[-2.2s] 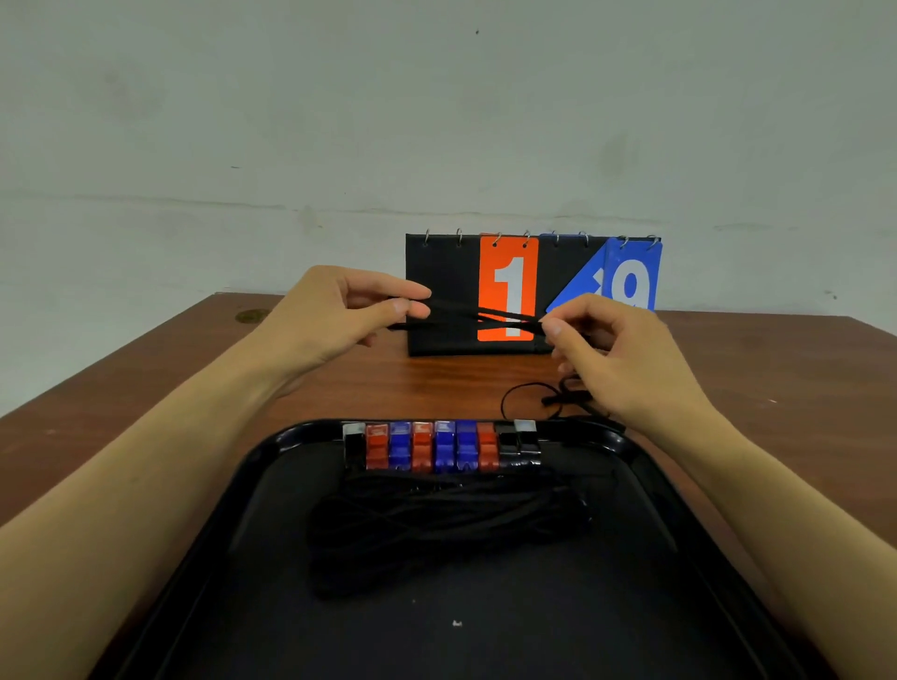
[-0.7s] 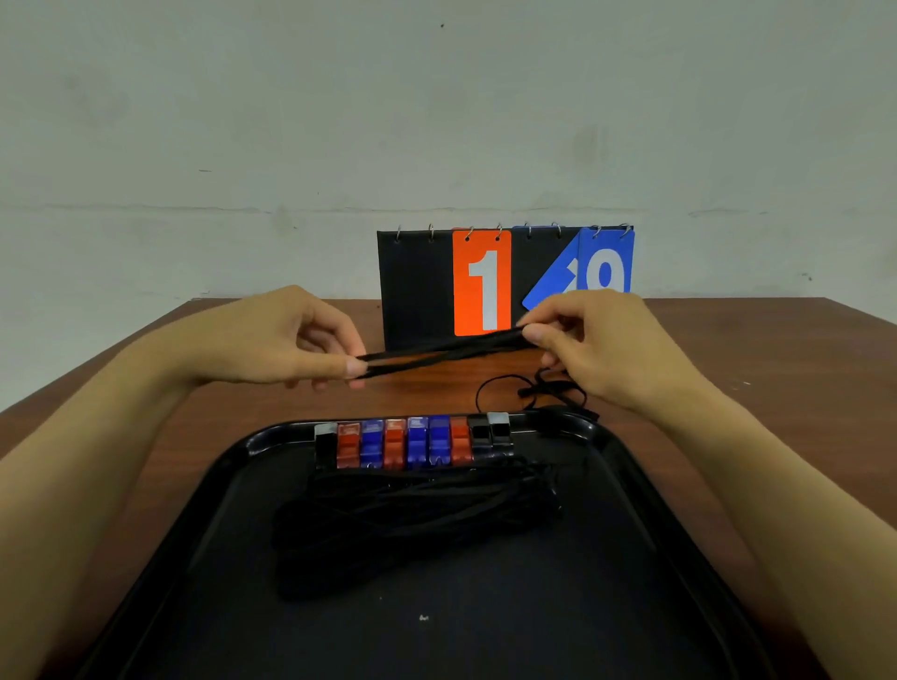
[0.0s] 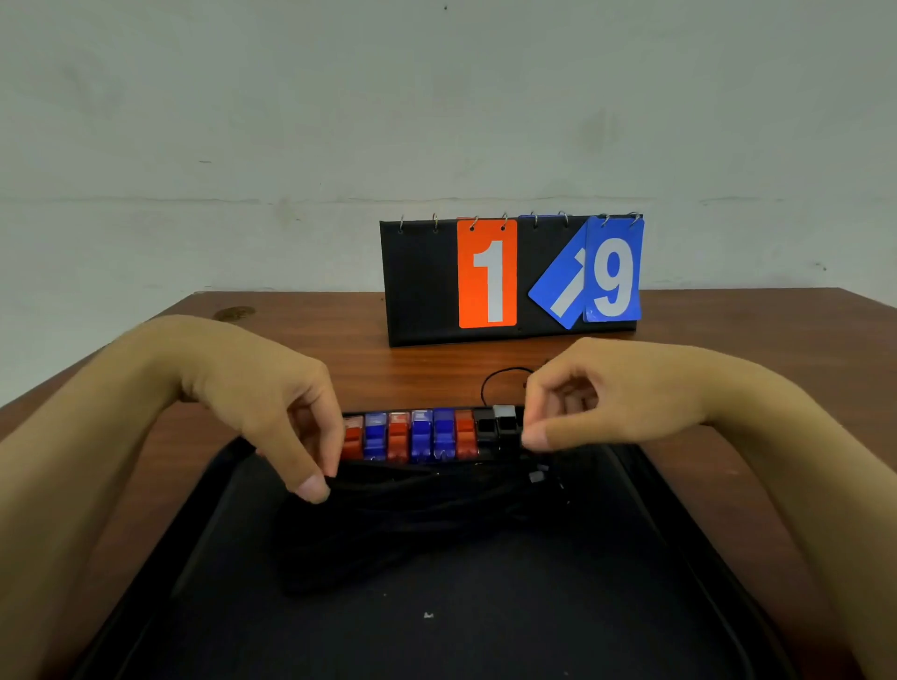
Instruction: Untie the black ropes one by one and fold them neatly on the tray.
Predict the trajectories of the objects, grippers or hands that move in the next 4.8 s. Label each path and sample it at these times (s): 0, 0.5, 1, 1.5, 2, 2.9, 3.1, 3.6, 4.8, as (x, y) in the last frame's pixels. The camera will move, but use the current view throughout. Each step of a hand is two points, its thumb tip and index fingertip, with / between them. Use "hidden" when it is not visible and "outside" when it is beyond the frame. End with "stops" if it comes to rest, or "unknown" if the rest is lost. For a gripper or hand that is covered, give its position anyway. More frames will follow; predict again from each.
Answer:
black rope: (505, 373) (505, 373) (535, 383) (537, 350) (439, 365) (414, 295) (417, 315) (429, 334) (463, 352)
right hand: (516, 428)/(533, 440) (576, 360)/(580, 363) (544, 382)/(533, 371) (528, 303)/(525, 305) (460, 331)/(453, 321) (531, 296)/(521, 338) (534, 309)/(528, 349) (529, 318)/(529, 348) (467, 366)/(446, 319)

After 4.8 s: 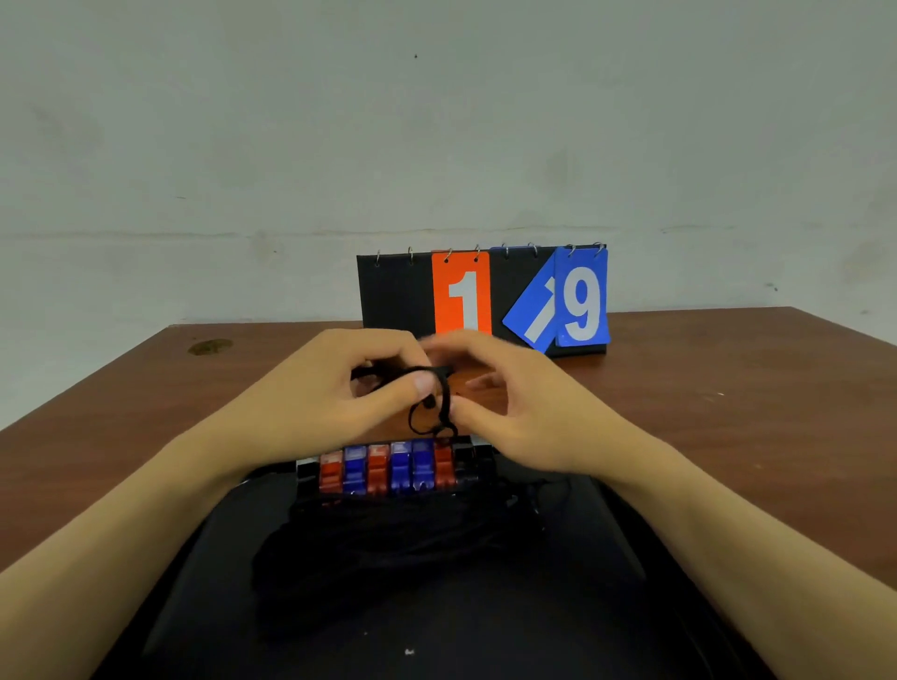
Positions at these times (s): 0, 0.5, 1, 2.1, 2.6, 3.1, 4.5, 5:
black rope: (437, 393) (425, 350) (396, 352) (397, 359) (422, 355) (409, 328) (421, 312) (425, 360)
left hand: (429, 377)/(435, 391) (375, 333)/(380, 369) (294, 285)/(309, 321) (321, 298)/(333, 334) (347, 376)/(316, 409) (278, 347)/(291, 367) (348, 298)/(347, 324) (349, 357)/(348, 354)
right hand: (444, 399)/(424, 354) (473, 366)/(462, 386) (490, 361)/(486, 384) (483, 364)/(486, 394) (534, 325)/(520, 326) (550, 304)/(530, 315) (510, 321)/(505, 330) (515, 350)/(516, 356)

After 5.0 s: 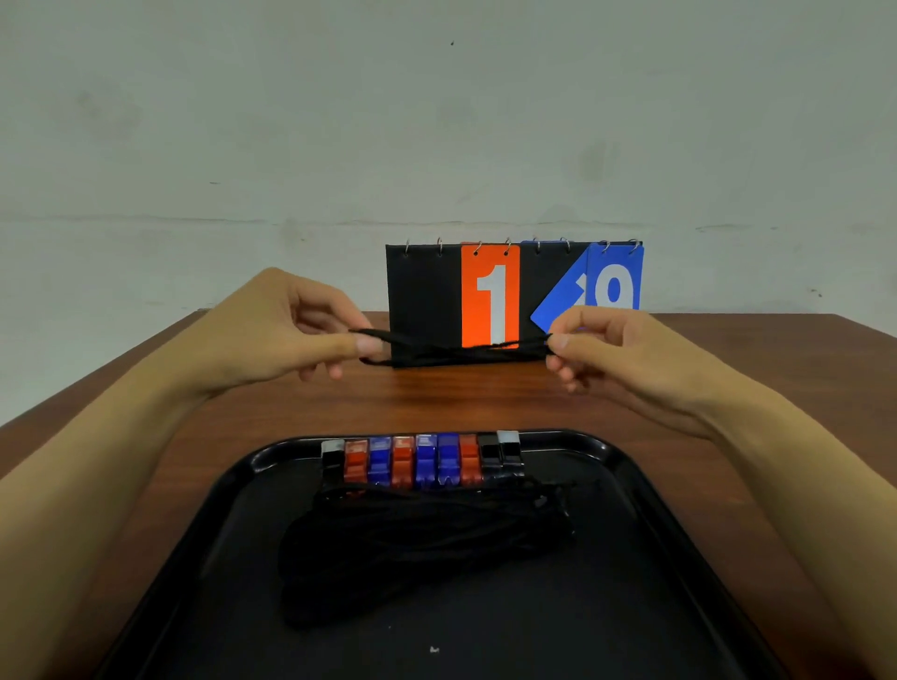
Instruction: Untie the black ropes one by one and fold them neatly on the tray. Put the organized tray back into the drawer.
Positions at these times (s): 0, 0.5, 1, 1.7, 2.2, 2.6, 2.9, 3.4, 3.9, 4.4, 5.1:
black rope: (455, 352) (427, 483) (434, 492) hidden hidden hidden hidden hidden hidden hidden hidden
black plastic tray: (429, 586) (429, 586) (429, 586) (429, 586) (437, 610) outside outside outside hidden hidden hidden
left hand: (379, 345)/(378, 343) (342, 497)/(317, 487) (356, 495)/(303, 501) (251, 531)/(220, 558) outside unknown
right hand: (548, 346)/(550, 352) (522, 454)/(529, 456) (519, 470)/(519, 470) (568, 657)/(525, 570) outside unknown

